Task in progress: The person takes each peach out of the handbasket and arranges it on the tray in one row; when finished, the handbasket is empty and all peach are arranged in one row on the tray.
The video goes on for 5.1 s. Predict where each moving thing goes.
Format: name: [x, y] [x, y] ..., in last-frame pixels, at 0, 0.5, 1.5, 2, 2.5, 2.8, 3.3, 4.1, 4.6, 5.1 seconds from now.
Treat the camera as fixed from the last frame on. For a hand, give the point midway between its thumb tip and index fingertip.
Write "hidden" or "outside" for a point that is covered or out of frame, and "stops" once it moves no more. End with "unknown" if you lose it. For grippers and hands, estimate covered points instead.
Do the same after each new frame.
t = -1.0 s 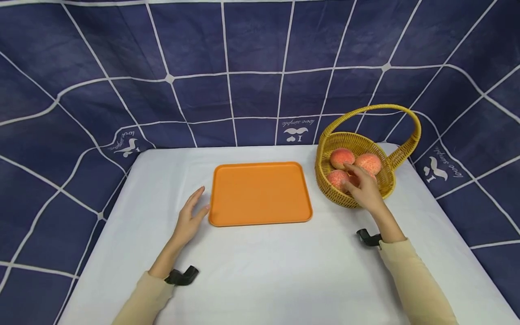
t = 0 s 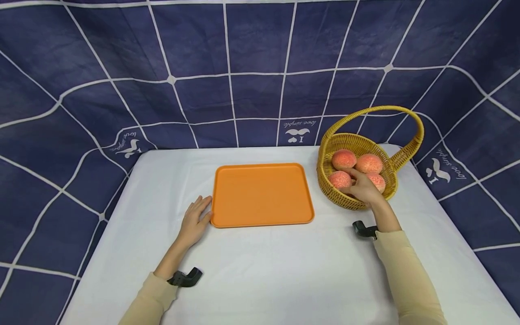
pink speckled peach: [340, 181] [339, 180] [315, 176] [267, 174] [236, 178] [226, 182] [223, 185] stops
right hand: [341, 179] [342, 179] [319, 173] [266, 172] [233, 175] [221, 179] [217, 183] [219, 185] [229, 183] [297, 179]

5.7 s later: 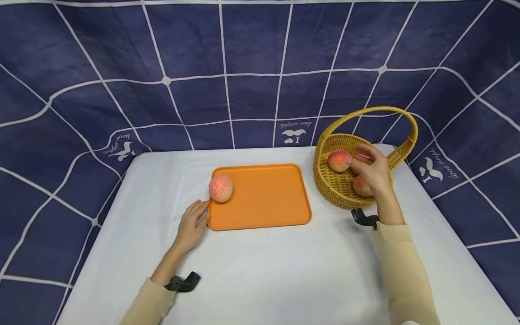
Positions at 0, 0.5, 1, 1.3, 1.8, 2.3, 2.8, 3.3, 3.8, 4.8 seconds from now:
pale yellow-pink peach: [364, 185] [364, 185] [359, 184] [359, 183] [349, 181] [353, 173] [340, 169] [282, 174] [250, 183] [246, 186]
right hand: [354, 150] [376, 165] [366, 172] [362, 175] [351, 176] [354, 169] [342, 164] [281, 170] [246, 180] [243, 182]

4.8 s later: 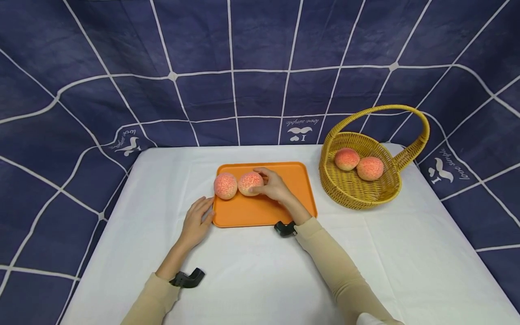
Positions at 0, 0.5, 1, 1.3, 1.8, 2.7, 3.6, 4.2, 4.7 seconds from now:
right hand: [248, 180] [259, 182] [299, 181] [337, 157] [356, 135] [349, 145] [337, 157] stops

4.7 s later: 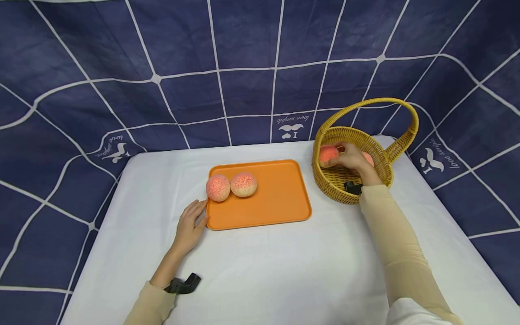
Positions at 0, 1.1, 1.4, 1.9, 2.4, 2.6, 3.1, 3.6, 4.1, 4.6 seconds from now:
reddish peach: [329, 156] [320, 154] [292, 166] [274, 180] [270, 181] stops
right hand: [329, 154] [324, 155] [296, 168] [272, 181] [268, 182] [268, 183] [267, 184] [266, 183] [283, 184] [341, 159]

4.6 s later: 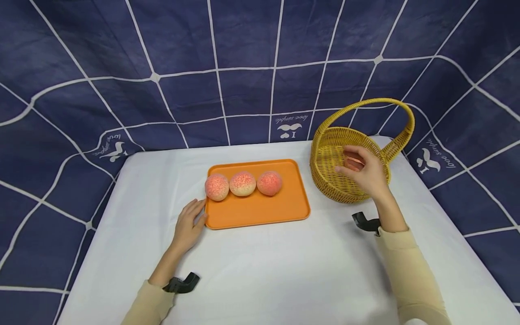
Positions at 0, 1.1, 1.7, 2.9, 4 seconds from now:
orange-pink peach: [354, 163] [357, 163] [357, 163] [326, 170] [294, 179]
right hand: [340, 158] [361, 155] [360, 159] [328, 167] [293, 176]

